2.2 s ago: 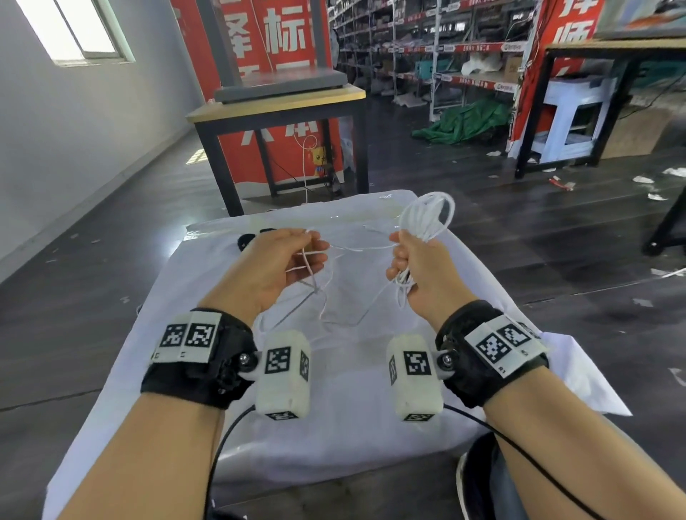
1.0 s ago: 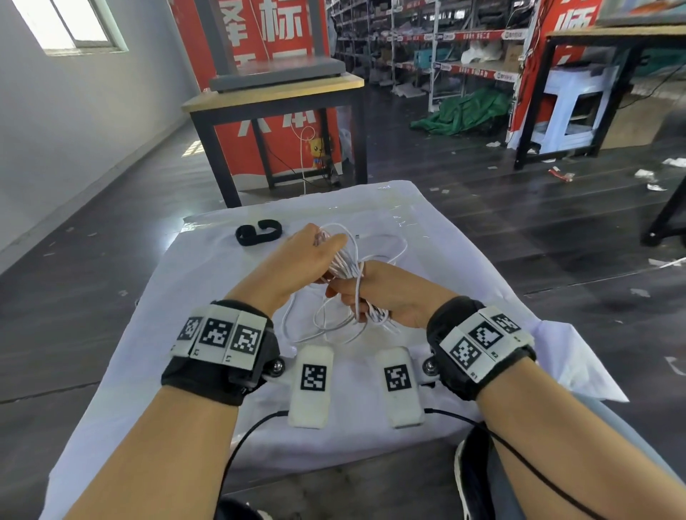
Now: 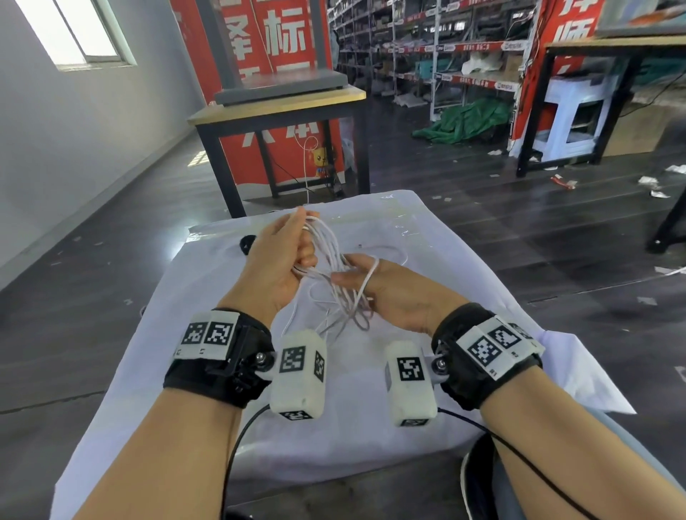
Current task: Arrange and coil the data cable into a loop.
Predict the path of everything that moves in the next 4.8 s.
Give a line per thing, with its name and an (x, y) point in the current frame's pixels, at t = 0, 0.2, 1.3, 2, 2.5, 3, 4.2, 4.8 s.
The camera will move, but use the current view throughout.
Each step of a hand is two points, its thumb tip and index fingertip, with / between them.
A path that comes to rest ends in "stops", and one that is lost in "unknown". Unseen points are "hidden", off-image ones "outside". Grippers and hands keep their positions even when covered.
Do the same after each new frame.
white data cable: (334, 270) (285, 238) (349, 281) (334, 285) (346, 279) (331, 279) (339, 273) (391, 238)
left hand: (303, 211)/(320, 219) (230, 186)/(247, 190) (357, 213)/(366, 230) (320, 222)/(339, 232) (318, 219)/(337, 228) (316, 228)/(317, 230) (322, 208)/(335, 215) (319, 241)/(328, 243)
right hand: (329, 276)/(324, 268) (386, 243)/(377, 246) (333, 244)/(320, 238) (335, 252)/(339, 263) (347, 256)/(347, 264) (321, 281)/(318, 282) (315, 300)/(313, 318) (380, 221)/(373, 234)

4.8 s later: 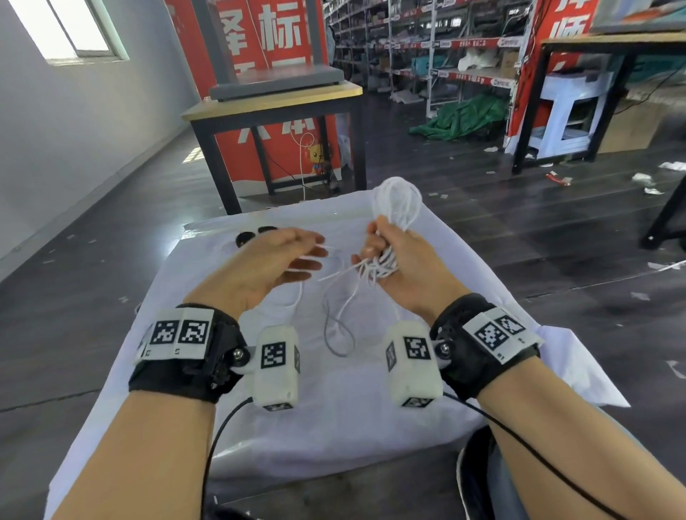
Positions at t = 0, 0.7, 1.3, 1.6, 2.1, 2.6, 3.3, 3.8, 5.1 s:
white data cable: (388, 234) (486, 241) (447, 234) (460, 233) (416, 224) (365, 279) (347, 287) (343, 277) (385, 257)
left hand: (316, 238)/(326, 239) (246, 237)/(264, 238) (324, 245)/(338, 226) (378, 288)/(382, 298) (367, 274)/(388, 278) (353, 254)/(355, 251) (336, 263)/(326, 268) (310, 240)/(316, 247) (355, 214)/(359, 241)
right hand: (377, 217)/(370, 230) (468, 232)/(469, 231) (431, 228)/(425, 232) (443, 226)/(438, 230) (400, 229)/(399, 244) (353, 232)/(352, 289) (334, 305)/(353, 320) (334, 283)/(354, 302) (367, 236)/(375, 259)

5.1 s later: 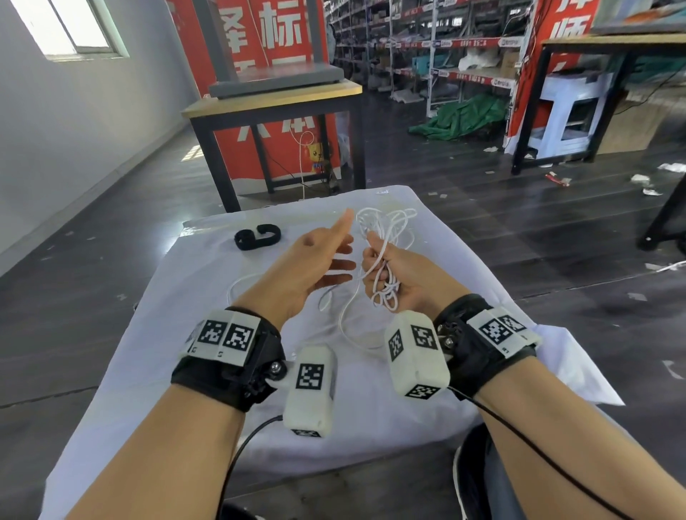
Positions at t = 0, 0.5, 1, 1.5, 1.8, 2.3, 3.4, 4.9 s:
white data cable: (383, 255) (386, 256) (367, 258) (397, 256) (445, 250) (436, 232) (346, 277) (398, 261)
left hand: (353, 213)/(357, 239) (388, 285)/(377, 271) (279, 219)/(294, 213) (349, 250)/(356, 251) (349, 305)/(363, 295) (317, 253)/(332, 260) (300, 232)/(306, 232) (366, 293)/(378, 288)
right hand: (365, 234)/(372, 257) (361, 257)/(361, 264) (347, 238)/(359, 260) (397, 231)/(389, 245) (446, 232)/(431, 234) (423, 227)/(413, 234) (326, 276)/(339, 297) (403, 229)/(374, 242)

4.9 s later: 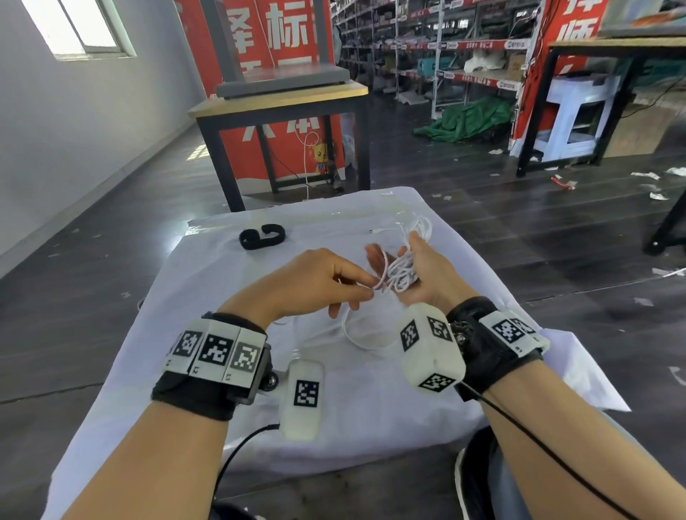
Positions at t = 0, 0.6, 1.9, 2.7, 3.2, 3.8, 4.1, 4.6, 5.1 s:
white data cable: (403, 262) (434, 235) (365, 267) (424, 253) (443, 231) (391, 255) (395, 252) (360, 283) (354, 282)
left hand: (371, 294)/(383, 288) (305, 231)/(329, 244) (297, 228)/(309, 249) (362, 275)/(375, 279) (282, 237)/(290, 241) (322, 250)/(334, 255) (335, 317)/(350, 314) (341, 230)/(353, 240) (319, 237)/(325, 235)
right hand: (409, 230)/(379, 243) (427, 219)/(415, 229) (347, 248)/(352, 271) (421, 230)/(415, 241) (429, 221)/(426, 228) (376, 250)/(375, 266) (377, 246)/(380, 262) (350, 233)/(344, 302) (333, 268)/(342, 299)

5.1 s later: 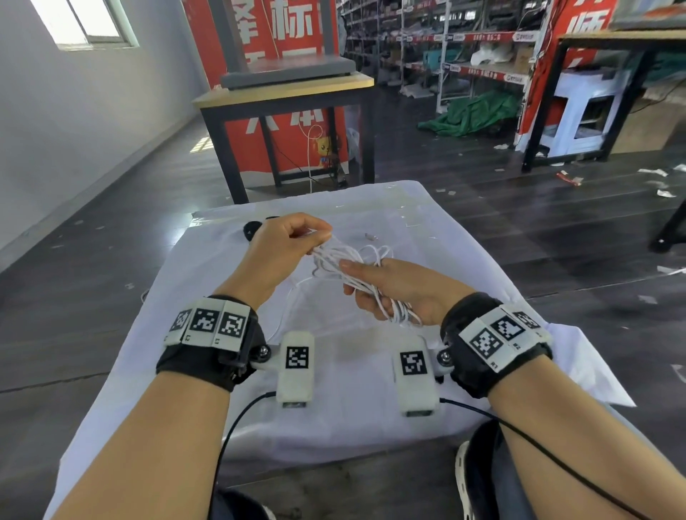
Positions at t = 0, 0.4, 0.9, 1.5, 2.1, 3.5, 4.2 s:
white data cable: (360, 274) (404, 245) (424, 248) (434, 237) (373, 256) (439, 221) (362, 278)
left hand: (326, 229)/(331, 227) (320, 236)/(323, 244) (348, 258)/(351, 259) (349, 295)/(366, 291) (333, 235)/(342, 238) (366, 311)/(388, 311) (340, 227)/(347, 226)
right hand: (340, 260)/(348, 292) (403, 207)/(389, 238) (420, 221)/(411, 238) (428, 211)/(417, 222) (347, 250)/(328, 256) (419, 199)/(416, 231) (340, 236)/(344, 293)

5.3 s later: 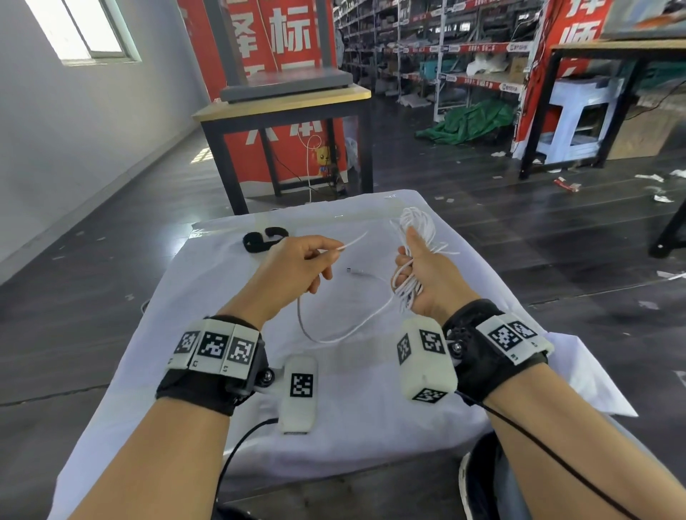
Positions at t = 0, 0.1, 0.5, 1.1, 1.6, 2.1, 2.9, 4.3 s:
white data cable: (412, 257) (415, 256) (402, 263) (442, 232) (370, 280) (370, 273) (418, 257) (347, 288)
left hand: (334, 249)/(345, 244) (345, 255)/(358, 248) (373, 271)/(388, 264) (358, 274)/(376, 278) (349, 247)/(354, 250) (314, 225)/(321, 225) (376, 306)/(391, 296) (335, 265)/(343, 258)
right hand: (405, 228)/(396, 251) (401, 233)/(403, 251) (392, 233)/(363, 251) (420, 222)/(414, 238) (360, 227)/(347, 294) (341, 267)/(356, 287) (411, 232)/(410, 248) (333, 287)/(326, 287)

